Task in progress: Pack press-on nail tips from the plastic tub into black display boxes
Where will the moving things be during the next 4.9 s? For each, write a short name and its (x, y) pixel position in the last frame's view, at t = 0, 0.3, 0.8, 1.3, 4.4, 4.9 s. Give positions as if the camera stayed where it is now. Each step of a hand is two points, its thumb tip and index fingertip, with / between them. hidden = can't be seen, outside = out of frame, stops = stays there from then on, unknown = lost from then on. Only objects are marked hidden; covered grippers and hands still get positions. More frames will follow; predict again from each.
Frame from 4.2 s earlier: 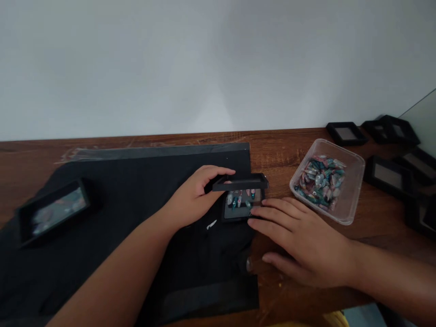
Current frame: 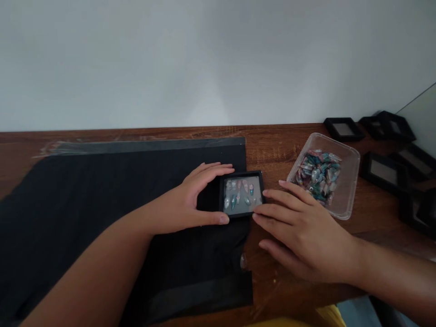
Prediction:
black display box filled with nail tips: (242, 194) (242, 195) (243, 194) (243, 195) (41, 166) (41, 166)
empty black hinged display box: hidden hidden hidden hidden (202, 172) (211, 170)
right hand: (259, 240)/(251, 221) (260, 242)/(251, 220) (260, 241)/(251, 220) (265, 239)/(251, 225) (170, 213)/(220, 151) (183, 203)/(216, 154)

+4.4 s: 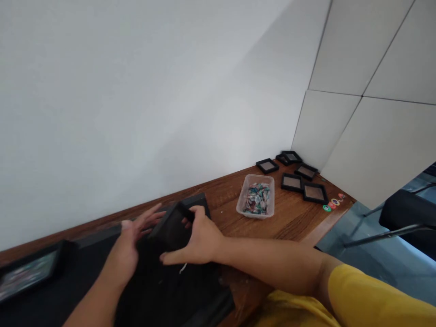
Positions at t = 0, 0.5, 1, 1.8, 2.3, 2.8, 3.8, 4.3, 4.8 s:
empty black hinged display box: (172, 229) (181, 225) (176, 227) (173, 229) (175, 227) (169, 229) (186, 218) (186, 229) (179, 223)
right hand: (150, 270)/(183, 208) (160, 258)/(180, 212) (168, 255)/(175, 221) (180, 253)/(177, 217) (180, 257)/(184, 215) (167, 255)/(176, 217) (199, 188)/(194, 203) (191, 195)/(190, 207) (203, 195)/(196, 192)

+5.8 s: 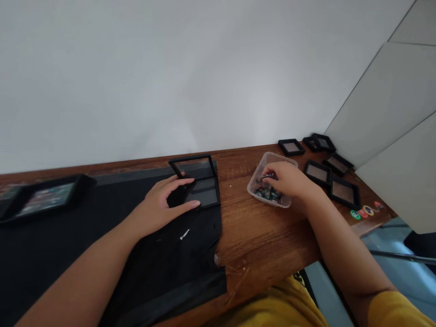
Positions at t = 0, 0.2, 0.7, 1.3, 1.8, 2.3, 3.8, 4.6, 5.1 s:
small bunch of teal nail tips: hidden (267, 176) (259, 171) (223, 202) (223, 206) (223, 205) (224, 210) (224, 214) (224, 215)
left hand: (195, 198)/(192, 181) (194, 196)/(192, 180) (168, 177)/(158, 181) (216, 208)/(220, 199) (217, 206)/(219, 200) (219, 210)/(215, 208) (193, 190)/(189, 192) (196, 190)/(198, 185) (196, 191)/(198, 183)
right hand: (266, 180)/(264, 179) (266, 178)/(264, 177) (257, 173)/(254, 172) (223, 203)/(218, 202) (220, 207)/(215, 208) (219, 208)/(216, 207) (219, 213)/(216, 212) (219, 216)/(216, 215) (220, 217)/(216, 217)

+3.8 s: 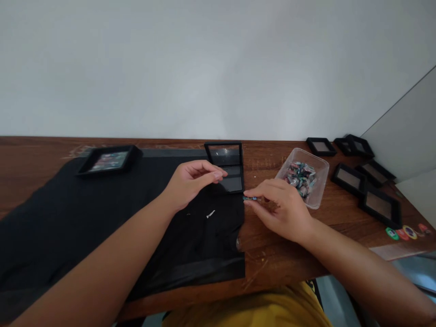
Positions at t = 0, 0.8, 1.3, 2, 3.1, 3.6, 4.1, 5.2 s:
small bunch of teal nail tips: (251, 198) (251, 202) (251, 203) (249, 206) (248, 210) (248, 211) (248, 213) (247, 217)
pale glittery nail tip: (223, 176) (222, 173) (222, 171) (232, 188) (231, 203) (232, 199) stops
left hand: (223, 174)/(218, 176) (224, 174)/(224, 171) (225, 175)/(226, 169) (233, 193)/(233, 188) (237, 207)/(225, 203) (234, 204)/(230, 199) (235, 203)/(233, 195) (235, 204)/(236, 197)
right hand: (246, 200)/(244, 199) (246, 203)/(243, 202) (247, 204)/(243, 203) (245, 207)/(241, 206) (245, 213)/(240, 212) (246, 213)/(242, 211) (246, 214)/(241, 212) (247, 215)/(240, 215)

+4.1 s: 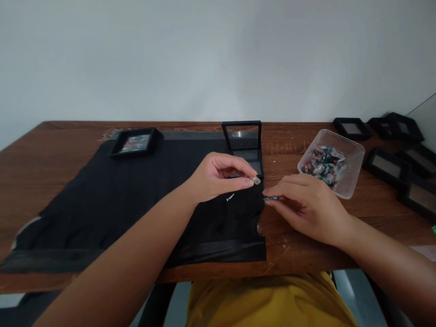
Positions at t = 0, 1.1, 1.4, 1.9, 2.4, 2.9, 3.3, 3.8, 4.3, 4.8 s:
small bunch of teal nail tips: (271, 198) (269, 202) (270, 202) (270, 202) (270, 202) (270, 202) (270, 204) (269, 206) (268, 208) (267, 211)
pale glittery nail tip: (257, 181) (257, 182) (256, 180) (256, 184) (255, 181) (241, 159) (231, 148) (236, 163) stops
left hand: (257, 187)/(255, 179) (256, 188)/(258, 180) (257, 186)/(257, 178) (258, 188)/(256, 182) (258, 185)/(255, 179) (239, 157)/(237, 153) (230, 148)/(225, 145) (234, 160)/(236, 161) (236, 161)/(239, 156) (235, 158)/(239, 154)
right hand: (269, 199)/(263, 197) (269, 200)/(262, 200) (268, 201)/(262, 201) (269, 200)/(262, 201) (269, 201)/(263, 201) (268, 203)/(263, 201) (269, 204)/(263, 201) (269, 206)/(263, 205) (267, 210)/(261, 208) (268, 209)/(261, 210)

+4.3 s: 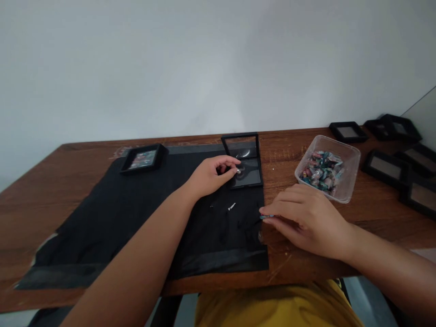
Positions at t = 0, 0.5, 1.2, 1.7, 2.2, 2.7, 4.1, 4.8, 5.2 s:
small bunch of teal nail tips: (267, 216) (266, 218) (267, 218) (267, 218) (266, 219) (266, 219) (266, 221) (272, 204) (277, 196)
left hand: (236, 170)/(239, 165) (235, 167)/(239, 163) (235, 166)/(238, 164) (239, 169)/(240, 166) (240, 169)/(243, 164) (239, 169)/(243, 161) (241, 169)/(248, 164) (243, 164)/(246, 160) (275, 203)/(281, 186)
right hand: (266, 217)/(261, 216) (267, 217)/(261, 218) (266, 218)/(261, 218) (267, 217)/(261, 217) (266, 219)/(261, 220) (265, 219)/(260, 219) (264, 221)/(260, 222) (271, 205)/(265, 204) (276, 196)/(265, 194)

